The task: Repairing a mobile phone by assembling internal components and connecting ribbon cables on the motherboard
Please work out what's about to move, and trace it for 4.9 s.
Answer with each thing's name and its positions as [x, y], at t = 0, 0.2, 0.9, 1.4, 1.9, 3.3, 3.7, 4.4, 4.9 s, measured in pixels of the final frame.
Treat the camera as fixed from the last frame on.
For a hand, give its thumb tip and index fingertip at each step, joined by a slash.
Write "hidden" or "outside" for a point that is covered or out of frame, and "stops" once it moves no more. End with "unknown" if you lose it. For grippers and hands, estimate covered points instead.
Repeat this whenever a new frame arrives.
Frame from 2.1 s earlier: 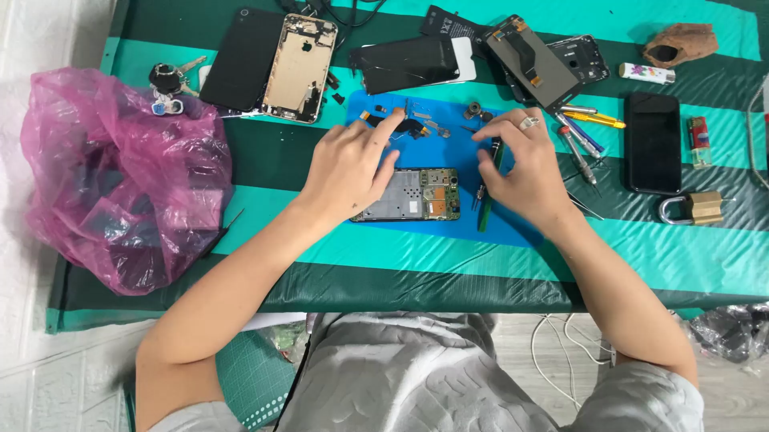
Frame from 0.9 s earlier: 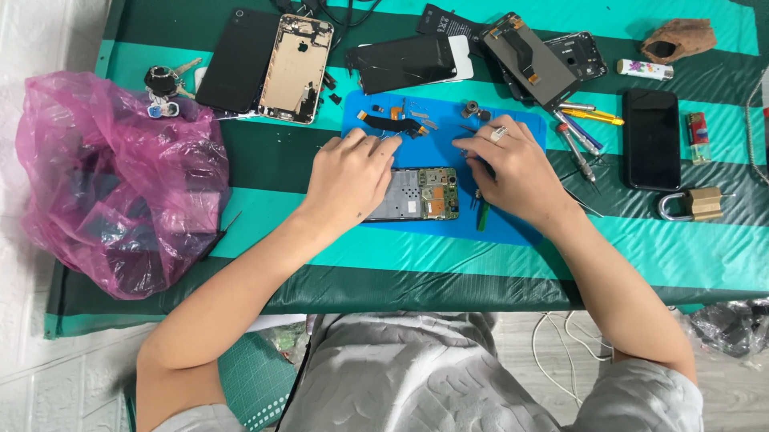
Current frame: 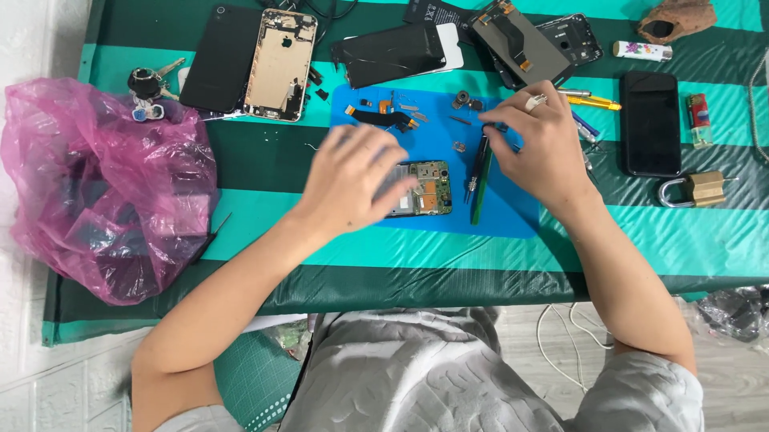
tiny black phone component: [365, 102] [365, 102] [364, 101] [442, 164] [442, 163] hidden hidden hidden hidden
left hand: [414, 182]/[403, 157] [359, 126]/[363, 121] [363, 103]/[360, 97] [430, 161]/[438, 158] [431, 166]/[440, 162] [429, 204]/[418, 189] [423, 199]/[414, 186] stops
right hand: [489, 127]/[484, 122] [489, 129]/[484, 123] [482, 134]/[483, 119] [441, 178]/[448, 158] [441, 173]/[448, 158] [455, 192]/[444, 195] stops

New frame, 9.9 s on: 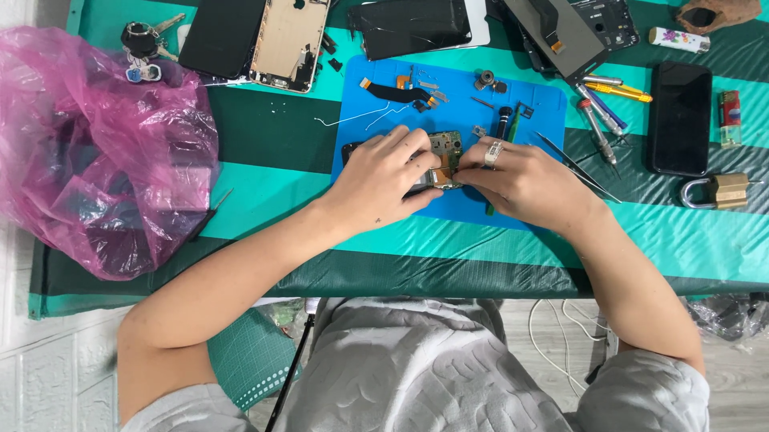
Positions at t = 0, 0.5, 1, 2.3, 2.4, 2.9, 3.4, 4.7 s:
left hand: [439, 187]/[427, 170] [439, 186]/[428, 168] [437, 186]/[428, 169] [442, 189]/[441, 181] stops

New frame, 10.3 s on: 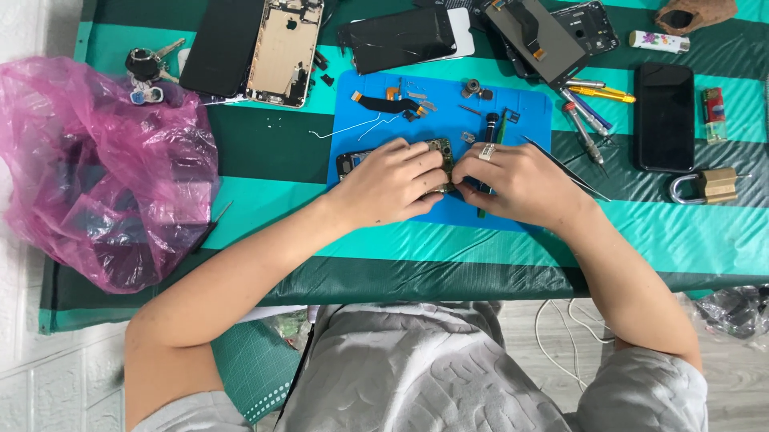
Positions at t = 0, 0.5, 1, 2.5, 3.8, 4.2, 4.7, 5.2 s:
opened phone with exposed motherboard: [395, 173] [398, 173] [398, 175] [396, 176] [395, 186] [395, 185] [417, 171] [420, 166]
left hand: [442, 193]/[438, 182] [445, 189]/[435, 188] [442, 188]/[433, 189] [439, 192]/[428, 177] [418, 206]/[415, 141] [417, 193]/[410, 133] [416, 168]/[411, 128] [420, 164]/[405, 130]
right hand: [459, 186]/[463, 181] [472, 186]/[464, 187] [466, 192]/[459, 193] [467, 187]/[464, 189] [494, 150]/[487, 159] [507, 136]/[490, 140] stops

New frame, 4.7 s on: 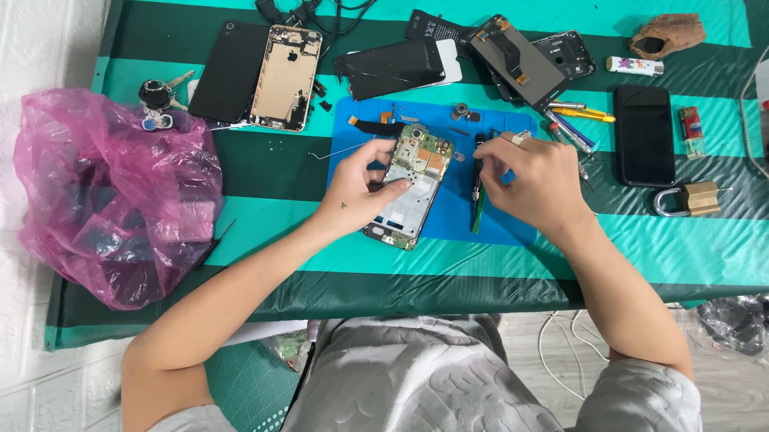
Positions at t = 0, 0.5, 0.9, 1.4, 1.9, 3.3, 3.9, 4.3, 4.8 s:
opened phone with exposed motherboard: [408, 187] [411, 182] [410, 185] [401, 185] [391, 193] [397, 183] stops
left hand: [409, 185]/[403, 148] [412, 181]/[397, 149] [404, 176]/[408, 138] [390, 167]/[412, 137] [409, 218]/[407, 143] [343, 126]/[344, 131] [367, 143]/[364, 144] [370, 129]/[363, 128] [370, 146]/[367, 149]
right hand: [492, 156]/[479, 158] [490, 157]/[478, 156] [485, 151]/[479, 141] [482, 153]/[473, 144] [497, 146]/[493, 132] [512, 133]/[514, 130] [510, 131]/[509, 137] [498, 137]/[503, 145] [507, 156]/[507, 160]

